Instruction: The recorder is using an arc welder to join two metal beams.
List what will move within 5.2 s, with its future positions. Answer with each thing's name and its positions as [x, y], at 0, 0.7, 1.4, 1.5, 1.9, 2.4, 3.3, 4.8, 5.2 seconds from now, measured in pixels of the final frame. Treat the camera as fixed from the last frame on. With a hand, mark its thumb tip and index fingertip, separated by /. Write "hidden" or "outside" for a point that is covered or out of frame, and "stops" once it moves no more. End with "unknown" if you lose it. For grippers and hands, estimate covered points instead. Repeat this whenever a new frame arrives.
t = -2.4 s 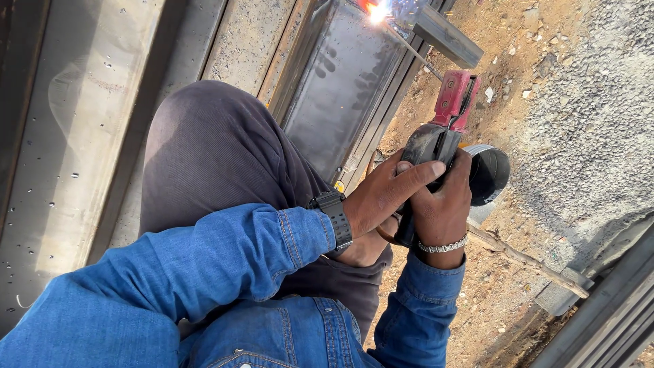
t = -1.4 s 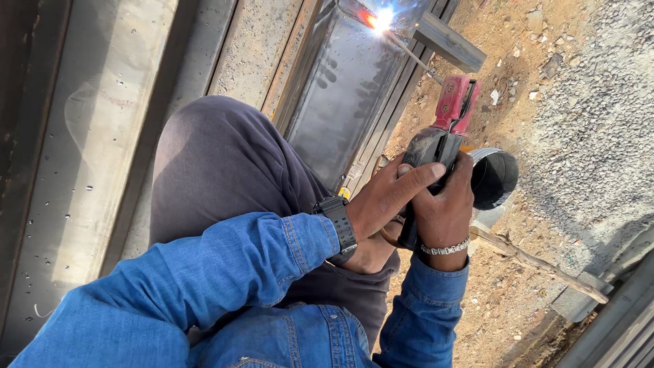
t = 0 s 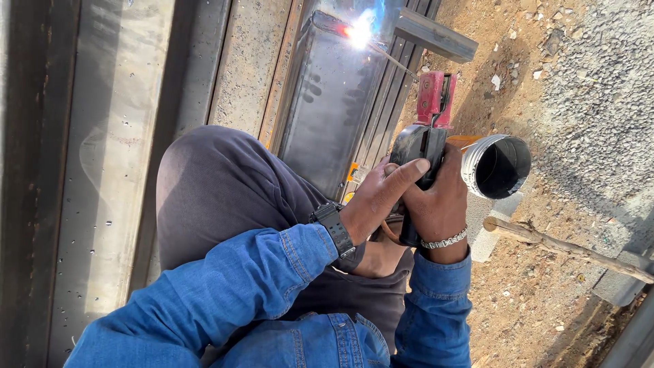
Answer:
left hand: [419, 166]/[420, 172] [418, 166]/[428, 159] [418, 162]/[430, 168] [417, 164]/[422, 175] [419, 163]/[418, 176] [417, 164]/[419, 171] [417, 162]/[427, 165] [417, 161]/[419, 165] [415, 158]/[417, 172]

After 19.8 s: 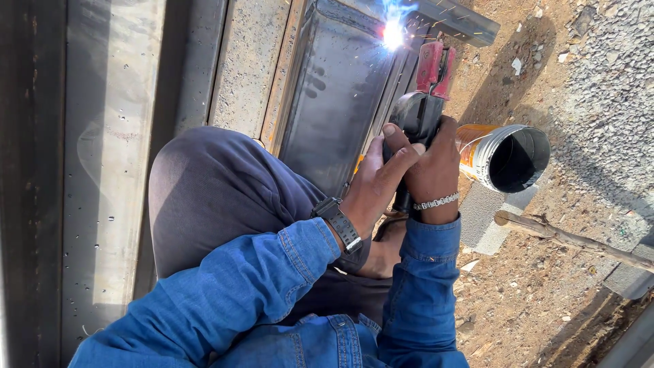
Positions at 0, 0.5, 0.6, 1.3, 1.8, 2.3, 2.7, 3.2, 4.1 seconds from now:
red and black welding electrode holder: [424, 107] [428, 108] [429, 109] [431, 108] [428, 107] [429, 108] [433, 110] [434, 112] [440, 181]
left hand: [416, 150]/[412, 138] [415, 160]/[415, 147] [418, 157]/[419, 144] [422, 154]/[415, 132] [420, 153]/[412, 136] [422, 165]/[419, 139] [423, 157]/[412, 135] [425, 159]/[415, 134] [447, 269]/[417, 213]
right hand: [387, 127]/[432, 122] [391, 128]/[433, 124] [390, 130]/[432, 125] [393, 127]/[432, 127] [391, 125]/[430, 125] [393, 127]/[434, 125] [397, 126]/[433, 129] [399, 127]/[431, 131] [422, 186]/[421, 175]

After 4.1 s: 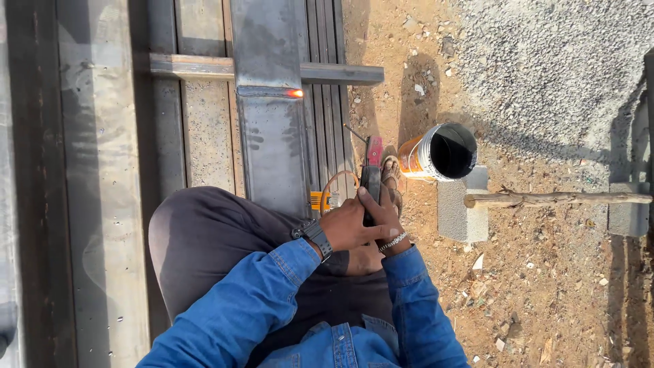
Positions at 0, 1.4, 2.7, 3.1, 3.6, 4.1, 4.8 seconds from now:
red and black welding electrode holder: [372, 178] [386, 176] [396, 162] [373, 178] [517, 220] [473, 208] [456, 194]
left hand: [395, 232]/[368, 208] [340, 222]/[316, 215] [346, 227]/[319, 221] [335, 220]/[311, 219] [345, 200]/[334, 195] [337, 177]/[337, 172] [333, 172]/[339, 169]
right hand: [363, 188]/[363, 183] [376, 194]/[371, 177] [390, 166]/[381, 164] [364, 178]/[362, 175] [537, 241]/[531, 217] [490, 210]/[475, 201] [478, 205]/[467, 193]

